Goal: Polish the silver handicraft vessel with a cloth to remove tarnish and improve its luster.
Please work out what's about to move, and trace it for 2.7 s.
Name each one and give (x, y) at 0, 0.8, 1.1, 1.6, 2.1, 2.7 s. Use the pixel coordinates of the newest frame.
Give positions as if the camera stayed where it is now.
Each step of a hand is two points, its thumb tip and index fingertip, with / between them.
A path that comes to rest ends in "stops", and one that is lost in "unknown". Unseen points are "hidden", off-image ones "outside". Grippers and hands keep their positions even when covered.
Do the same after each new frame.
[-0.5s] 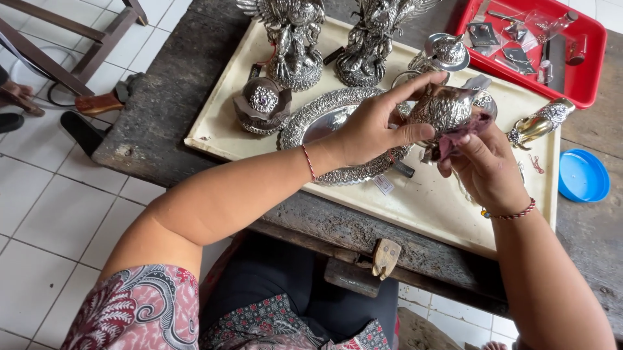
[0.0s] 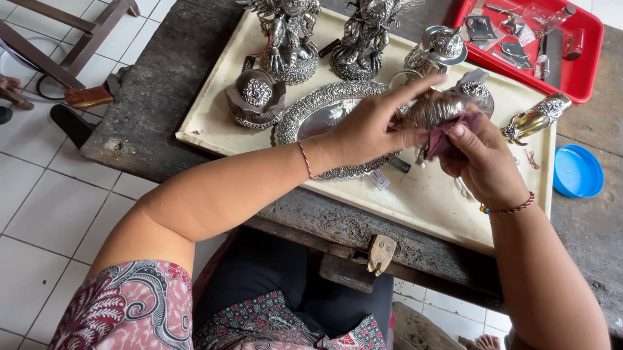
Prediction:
maroon polishing cloth: (449, 137) (455, 137) (451, 137) (465, 135) (461, 135) (461, 140)
left hand: (432, 136)/(441, 78) (424, 129)/(438, 76) (429, 142)/(444, 92) (428, 129)/(438, 88) (430, 132)/(445, 87) (429, 129)/(440, 103)
right hand: (456, 127)/(444, 119) (455, 134)/(448, 133) (452, 135)/(439, 138) (471, 129)/(459, 114) (465, 131)/(455, 115) (461, 134)/(453, 114)

